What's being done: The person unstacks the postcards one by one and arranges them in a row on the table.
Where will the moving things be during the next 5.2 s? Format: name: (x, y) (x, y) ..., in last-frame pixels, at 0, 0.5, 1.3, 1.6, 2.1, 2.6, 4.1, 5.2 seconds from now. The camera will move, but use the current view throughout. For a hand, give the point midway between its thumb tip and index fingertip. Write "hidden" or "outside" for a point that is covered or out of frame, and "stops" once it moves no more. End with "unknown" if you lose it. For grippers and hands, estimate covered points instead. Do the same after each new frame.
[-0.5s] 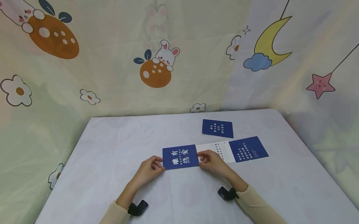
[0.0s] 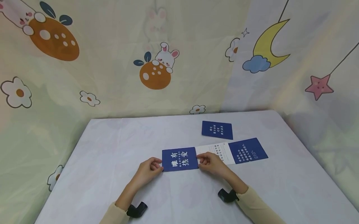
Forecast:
left hand: (163, 167) (163, 164) (179, 156) (189, 154) (196, 149) (203, 141) (205, 135) (203, 133)
right hand: (200, 163) (200, 162) (206, 155) (209, 153) (219, 146) (228, 140) (234, 135) (234, 132)

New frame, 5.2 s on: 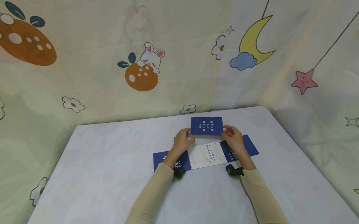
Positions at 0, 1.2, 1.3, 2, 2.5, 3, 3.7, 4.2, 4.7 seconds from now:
blue postcard with four short lines of white text: (207, 126) (197, 133) (196, 133) (186, 139) (176, 143) (167, 147) (150, 153) (140, 158) (134, 162)
left hand: (194, 134) (183, 141) (182, 142) (172, 148) (162, 152) (151, 156) (135, 162) (124, 166) (118, 171)
right hand: (225, 131) (216, 136) (216, 136) (206, 142) (196, 145) (187, 149) (171, 155) (161, 160) (156, 163)

